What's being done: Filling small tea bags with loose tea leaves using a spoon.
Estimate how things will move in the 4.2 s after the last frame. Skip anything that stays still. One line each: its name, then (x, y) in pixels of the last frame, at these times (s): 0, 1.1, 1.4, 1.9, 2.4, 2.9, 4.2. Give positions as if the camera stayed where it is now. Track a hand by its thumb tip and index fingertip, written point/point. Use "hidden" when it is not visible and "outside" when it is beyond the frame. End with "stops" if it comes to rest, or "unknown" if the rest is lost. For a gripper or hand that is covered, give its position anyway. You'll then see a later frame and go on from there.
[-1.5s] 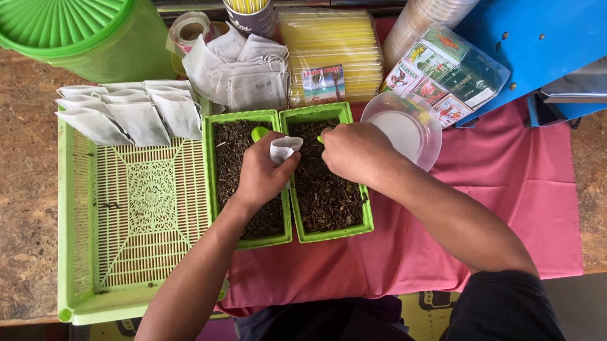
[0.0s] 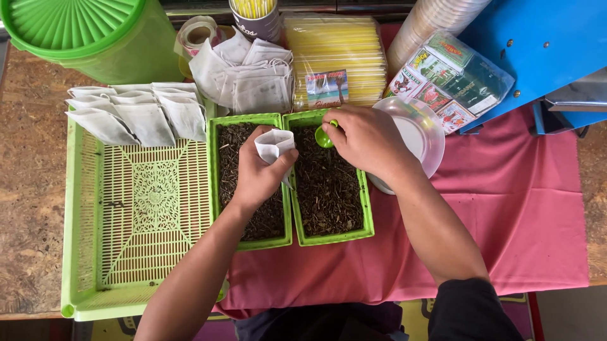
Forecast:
open white tea bag: (275, 149) (285, 150) (283, 150) (283, 149) (284, 149) (284, 149) (290, 153)
green plastic spoon: (325, 134) (321, 137) (321, 138) (322, 140) (320, 136) (333, 132) (351, 117)
right hand: (327, 120)/(325, 119) (325, 134)/(320, 133) (325, 133)/(322, 135) (322, 136)/(321, 139) (321, 132)/(319, 141) (335, 122)/(332, 129) (361, 101)/(357, 108)

